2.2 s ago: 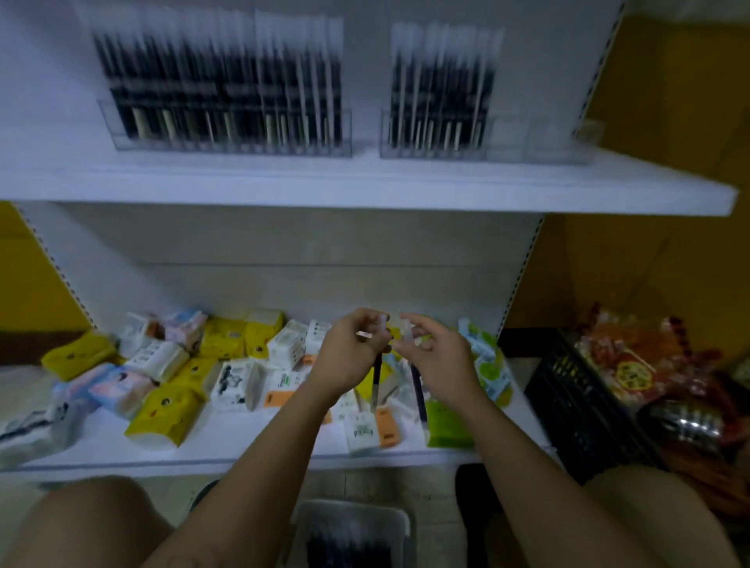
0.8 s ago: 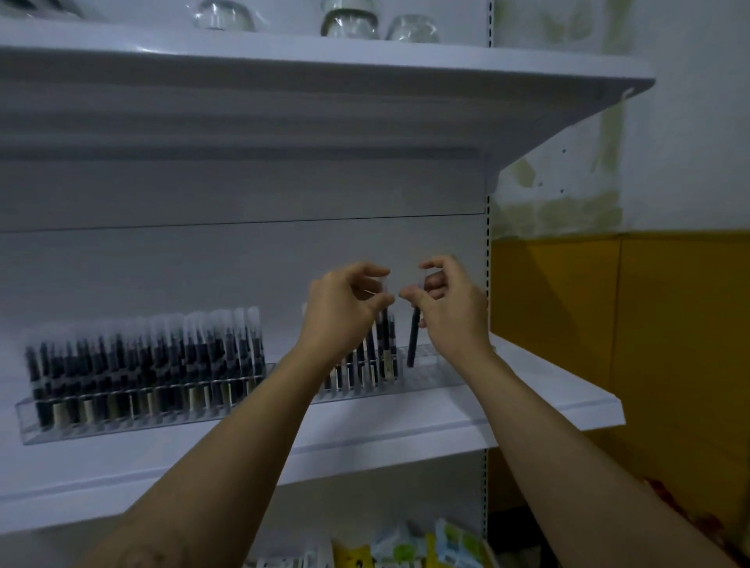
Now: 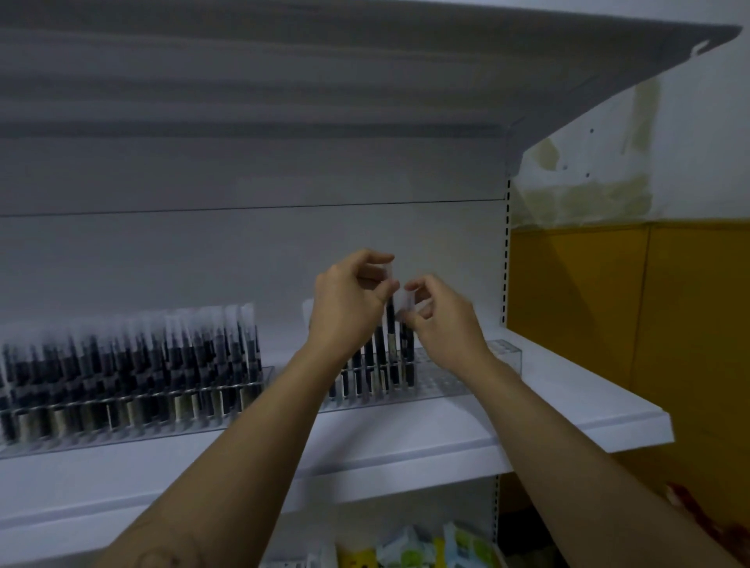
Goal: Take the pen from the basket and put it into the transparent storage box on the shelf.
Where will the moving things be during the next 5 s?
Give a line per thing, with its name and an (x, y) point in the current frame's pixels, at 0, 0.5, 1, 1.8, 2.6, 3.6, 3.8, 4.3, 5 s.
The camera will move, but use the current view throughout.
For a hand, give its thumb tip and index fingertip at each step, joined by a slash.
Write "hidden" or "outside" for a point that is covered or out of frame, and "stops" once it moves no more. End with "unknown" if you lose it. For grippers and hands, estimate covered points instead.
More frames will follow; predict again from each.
black pen with clear cap: (390, 313) (395, 334) (397, 337) hidden hidden hidden hidden hidden hidden
left hand: (395, 279)/(392, 259) (404, 305)/(397, 274) (397, 320)/(398, 273) (384, 356)/(381, 294) outside outside outside outside outside
right hand: (397, 311)/(403, 287) (420, 353)/(401, 287) (418, 360)/(409, 282) (406, 363)/(407, 288) outside outside outside outside outside

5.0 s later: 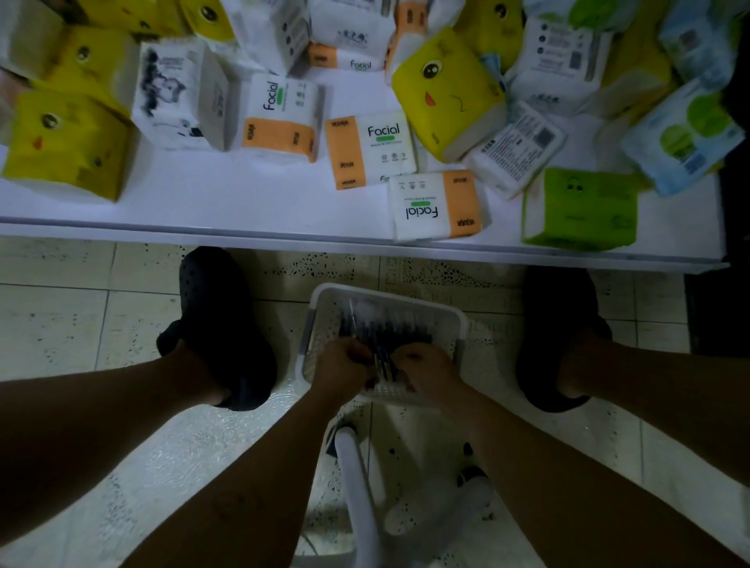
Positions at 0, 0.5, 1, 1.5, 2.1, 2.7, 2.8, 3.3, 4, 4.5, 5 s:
black pen with clear cap: hidden (370, 339) (386, 318) (429, 285) hidden hidden hidden hidden hidden hidden hidden
black pen with clear cap: hidden (413, 360) (430, 341) (508, 302) hidden hidden hidden hidden hidden hidden hidden
left hand: (373, 371)/(369, 361) (392, 370)/(375, 308) (388, 350)/(399, 337) (434, 286)/(478, 280) unknown
right hand: (392, 358)/(388, 364) (413, 349)/(410, 343) (435, 332)/(436, 340) (522, 292)/(568, 199) unknown

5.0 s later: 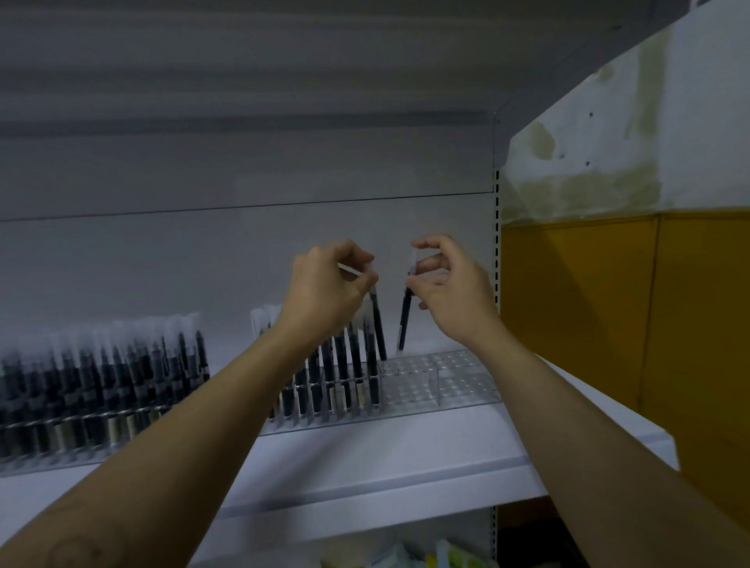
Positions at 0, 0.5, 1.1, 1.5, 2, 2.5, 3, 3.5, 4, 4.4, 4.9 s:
black pen with clear cap: (375, 310) (379, 333) (380, 344) (380, 348) hidden hidden hidden hidden hidden hidden hidden
black pen with clear cap: (407, 301) (397, 313) (394, 332) (395, 345) stops
left hand: (376, 269)/(375, 260) (384, 291)/(381, 284) (380, 296)/(379, 293) (386, 296)/(379, 282) (351, 343)/(352, 301) outside/(245, 545) outside outside outside outside outside
right hand: (408, 276)/(412, 245) (396, 288)/(394, 258) (394, 311)/(384, 275) (398, 326)/(387, 282) (388, 343)/(382, 284) outside/(282, 538) outside outside outside outside outside

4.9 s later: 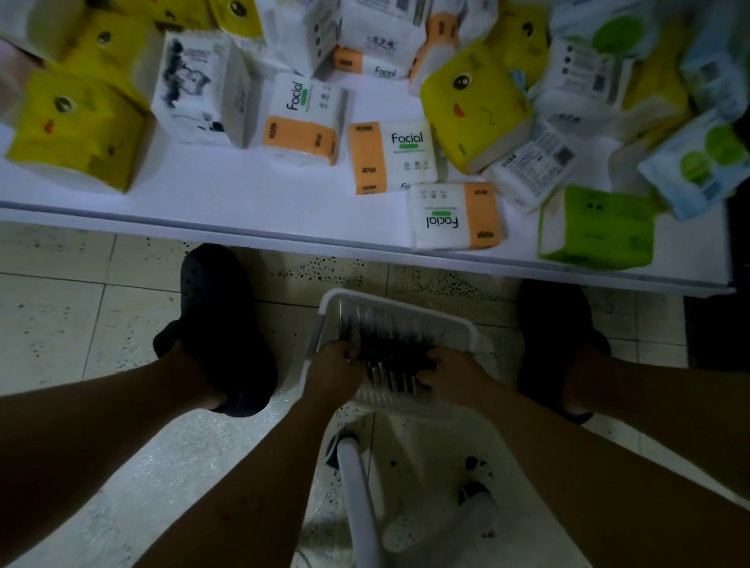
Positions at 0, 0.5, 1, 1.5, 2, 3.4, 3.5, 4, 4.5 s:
black pen with clear cap: hidden (349, 366) (371, 386) (383, 376) (435, 405) hidden hidden hidden hidden
black pen with clear cap: hidden hidden hidden (431, 374) (524, 389) hidden hidden hidden hidden
left hand: (360, 358)/(359, 368) (358, 392)/(351, 318) (375, 364)/(368, 317) (391, 327)/(393, 308) (489, 334)/(489, 287) unknown
right hand: (418, 371)/(424, 363) (407, 367)/(415, 378) (421, 361)/(426, 375) (423, 359)/(418, 324) (521, 336)/(548, 261) unknown

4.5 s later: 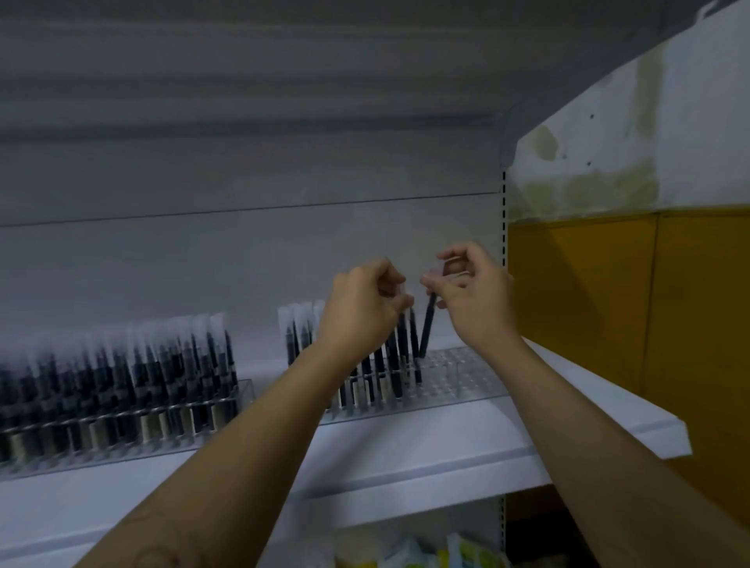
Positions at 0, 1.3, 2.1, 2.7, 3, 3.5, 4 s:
left hand: (413, 296)/(403, 287) (369, 356)/(373, 318) outside outside outside outside outside
right hand: (421, 273)/(439, 257) (400, 361)/(397, 297) outside outside outside outside outside

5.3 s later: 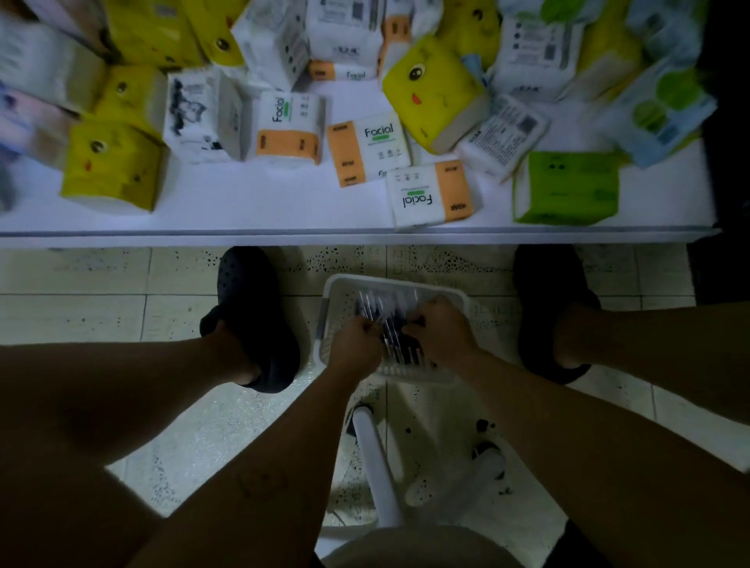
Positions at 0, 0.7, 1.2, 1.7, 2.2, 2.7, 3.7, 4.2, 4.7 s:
black pen with clear cap: (374, 331) (409, 273) (565, 206) hidden hidden hidden hidden hidden hidden
black pen with clear cap: (416, 334) (458, 315) (719, 233) hidden hidden hidden hidden hidden hidden
left hand: (377, 324)/(382, 335) (424, 256)/(422, 266) (736, 14)/outside unknown
right hand: (403, 327)/(408, 326) (446, 278)/(456, 238) (738, 108)/outside unknown

